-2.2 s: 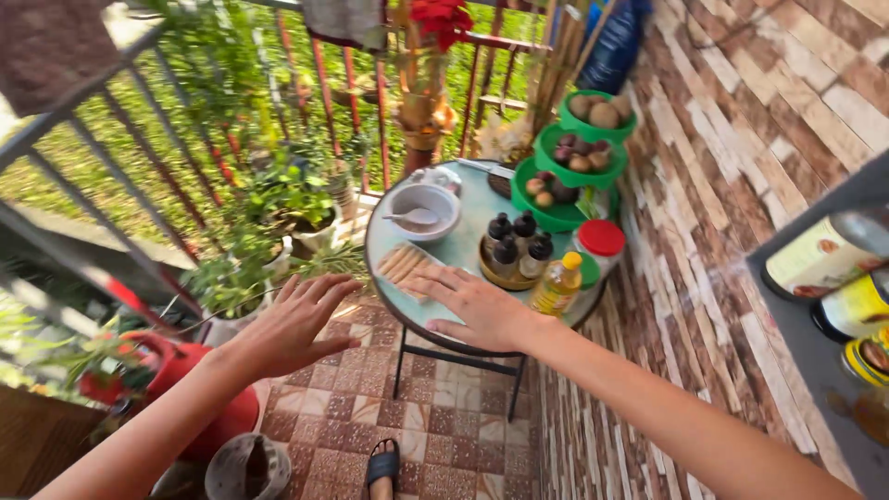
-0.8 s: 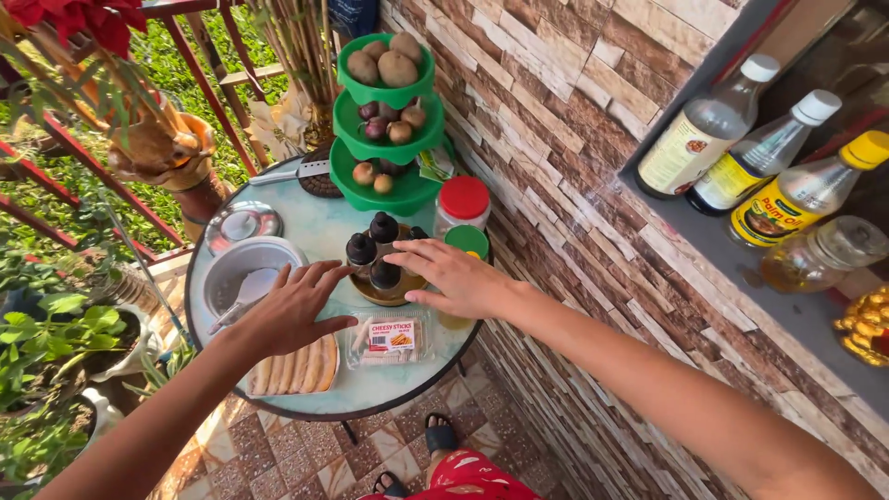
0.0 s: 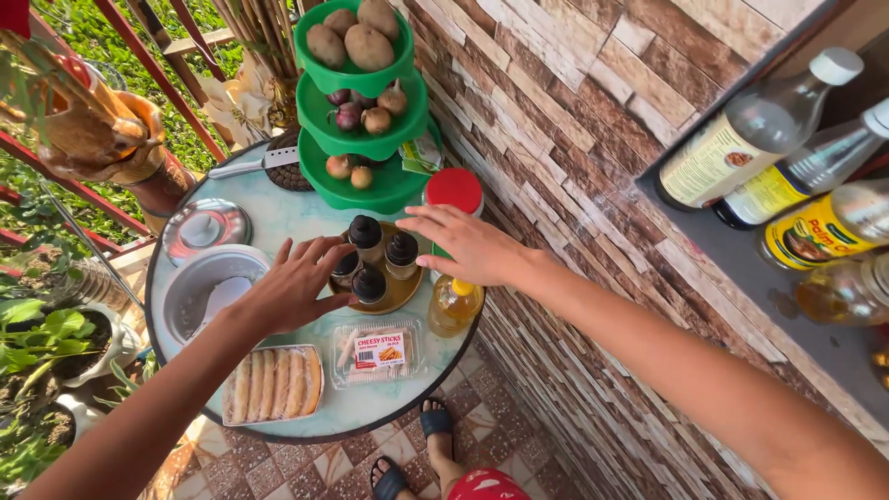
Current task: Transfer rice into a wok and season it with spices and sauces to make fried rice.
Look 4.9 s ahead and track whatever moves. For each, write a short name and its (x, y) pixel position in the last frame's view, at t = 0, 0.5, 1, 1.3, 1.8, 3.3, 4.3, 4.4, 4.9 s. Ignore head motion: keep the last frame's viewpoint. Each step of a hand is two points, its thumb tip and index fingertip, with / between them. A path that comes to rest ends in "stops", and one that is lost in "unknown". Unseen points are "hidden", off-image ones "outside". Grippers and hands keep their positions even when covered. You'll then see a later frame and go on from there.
glass seasoning jar with black rim: (401, 261) (401, 261) (401, 261) (395, 262) (397, 271) (218, 386) outside outside hidden
black jar lid with attached spoon: (401, 246) (401, 246) (401, 246) (394, 249) (394, 261) (213, 371) outside outside hidden
left hand: (354, 301)/(351, 248) (353, 278)/(351, 231) (344, 283)/(340, 236) (339, 286)/(336, 237) (323, 301)/(318, 250) (235, 490)/(181, 401) outside outside unknown
right hand: (421, 263)/(399, 222) (386, 255)/(364, 222) (387, 246)/(371, 221) (393, 258)/(376, 238) (403, 274)/(372, 255) outside/(123, 467) unknown

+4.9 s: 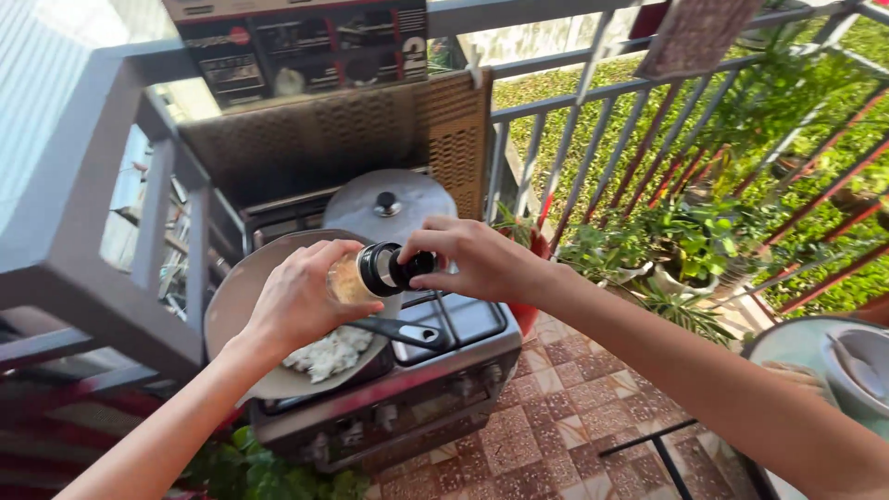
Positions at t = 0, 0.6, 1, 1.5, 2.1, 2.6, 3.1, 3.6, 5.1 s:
glass seasoning jar with black rim: (361, 275) (268, 322) (261, 332) (266, 327) (258, 329) (249, 334) (247, 340) (256, 329) (247, 329)
black jar lid with attached spoon: (411, 265) (313, 304) (299, 298) (322, 309) (336, 300) (349, 277) (392, 252) (393, 255) (384, 248)
left hand: (379, 308)/(358, 246) (283, 353)/(251, 299) (280, 360)/(249, 307) (281, 356)/(248, 305) (278, 351)/(240, 303) (270, 358)/(227, 315) (265, 363)/(222, 322) (272, 355)/(233, 312) (265, 356)/(224, 310)
right hand: (420, 286)/(406, 261) (321, 319)/(314, 300) (319, 307)/(299, 295) (321, 293)/(342, 310) (342, 278)/(360, 297) (360, 256)/(376, 278) (402, 234)/(414, 255) (400, 236)/(413, 255) (393, 230)/(407, 249)

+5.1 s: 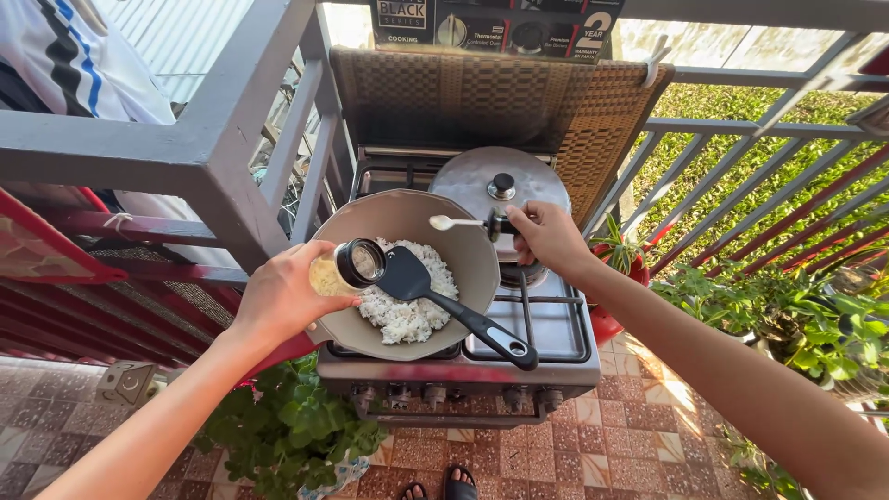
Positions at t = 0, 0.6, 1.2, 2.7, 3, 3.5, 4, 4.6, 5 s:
glass seasoning jar with black rim: (344, 269) (365, 273) (362, 267) (352, 252) (347, 252) (334, 250) (330, 256) (369, 274) (372, 278)
black jar lid with attached spoon: (493, 225) (431, 226) (453, 251) (385, 231) (375, 231) (364, 226) (362, 230) (405, 258) (421, 273)
black spatula: (451, 306) (451, 306) (451, 306) (447, 291) (460, 276) (475, 260) (463, 263) (422, 241) (422, 241)
left hand: (357, 302)/(330, 246) (373, 303)/(349, 253) (373, 296)/(355, 235) (370, 287)/(337, 239) (367, 282)/(333, 235) (356, 281)/(317, 235) (354, 285)/(314, 239) (379, 309)/(360, 251) (381, 310)/(362, 254)
right hand: (509, 210)/(515, 233) (444, 212)/(452, 232) (460, 246)/(476, 247) (482, 321)/(492, 303) (505, 309)/(513, 283) (526, 298)/(528, 266) (509, 303)/(515, 270) (406, 265)/(417, 246) (426, 255)/(439, 271)

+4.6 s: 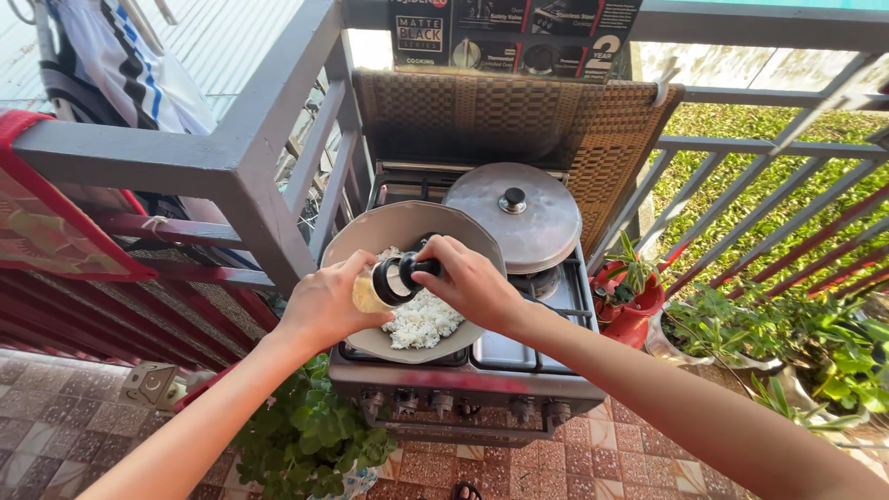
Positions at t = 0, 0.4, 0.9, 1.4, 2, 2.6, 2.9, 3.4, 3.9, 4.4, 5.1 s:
glass seasoning jar with black rim: (379, 286) (382, 290) (376, 290) (381, 296) (365, 292) (373, 293) (371, 293) (348, 295) (349, 293) (353, 293) (383, 287)
black jar lid with attached spoon: (414, 269) (430, 285) (433, 275) (406, 290) (452, 269) (439, 275) (443, 276) (472, 266) (476, 251) (469, 244) (422, 284)
left hand: (388, 320)/(371, 263) (390, 321)/(373, 267) (385, 321)/(366, 269) (392, 324)/(374, 271) (378, 323)/(355, 273) (386, 323)/(361, 274) (383, 325)/(358, 275) (360, 323)/(334, 275) (364, 320)/(338, 271) (365, 321)/(341, 273) (393, 317)/(375, 263)
right hand: (416, 276)/(426, 258) (435, 268)/(448, 284) (440, 279)/(444, 263) (423, 301)/(417, 296) (468, 260)/(460, 257) (454, 267)/(446, 264) (457, 263)/(451, 264) (489, 260)/(483, 255) (489, 245)/(487, 241) (479, 244)/(477, 239) (430, 287)/(427, 280)

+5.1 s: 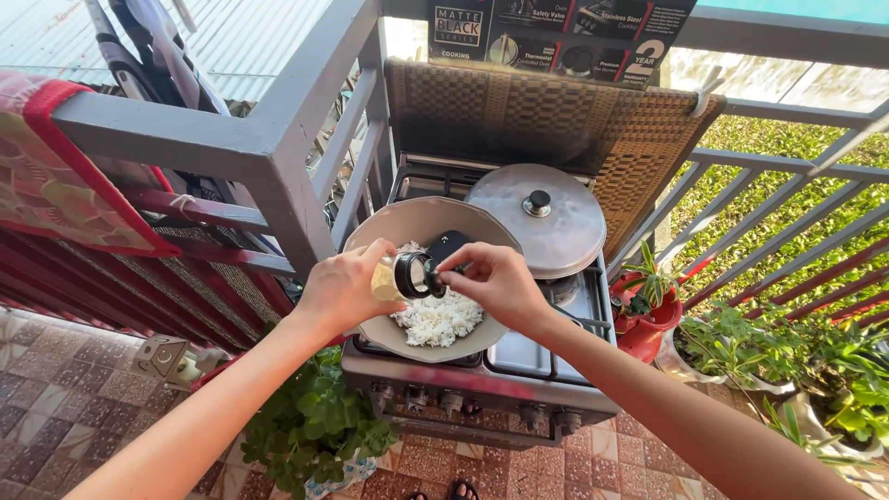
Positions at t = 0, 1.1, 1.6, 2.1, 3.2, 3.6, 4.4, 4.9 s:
glass seasoning jar with black rim: (396, 278) (365, 282) (368, 283) (369, 285) (409, 285) (430, 275) (460, 277) (493, 270)
black jar lid with attached spoon: (436, 278) (527, 276) (479, 239) (469, 215) (432, 270) (440, 250) (466, 244) (501, 238)
left hand: (404, 309)/(389, 253) (373, 310)/(352, 256) (375, 315)/(355, 263) (377, 315)/(356, 264) (418, 319)/(402, 266) (434, 311)/(407, 261) (395, 280)/(402, 256) (424, 270)/(419, 252)
right hand: (444, 281)/(441, 274) (544, 270)/(538, 268) (492, 233)/(488, 229) (480, 221)/(474, 211) (433, 287)/(430, 268) (413, 303)/(439, 217) (446, 290)/(467, 231) (477, 285)/(502, 219)

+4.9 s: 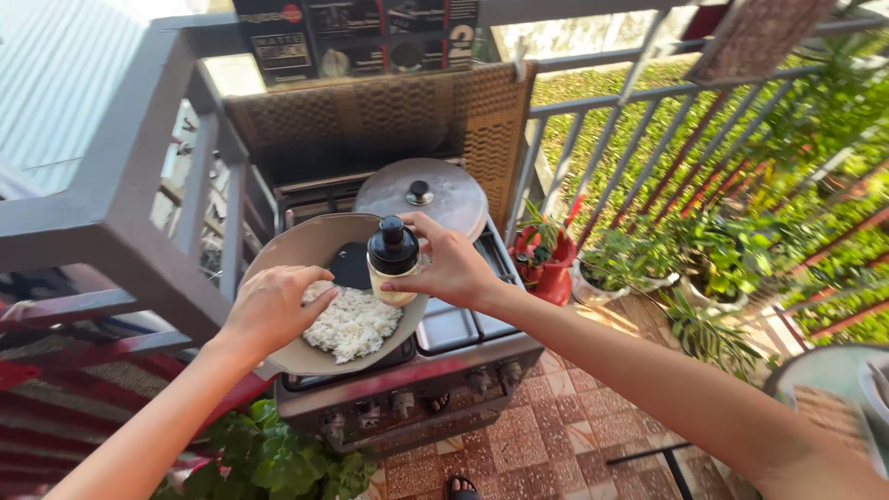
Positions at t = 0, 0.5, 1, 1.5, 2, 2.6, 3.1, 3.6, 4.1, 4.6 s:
glass seasoning jar with black rim: (394, 271) (584, 269) (881, 381) outside outside outside outside outside outside outside
black jar lid with attached spoon: (393, 240) (596, 240) outside outside outside outside outside outside outside outside
left hand: (336, 293)/(327, 278) (517, 275)/(518, 258) (743, 341)/(750, 327) outside outside outside outside outside outside outside
right hand: (383, 289)/(391, 224) (568, 285)/(596, 228) (859, 387)/outside outside outside outside outside outside outside outside

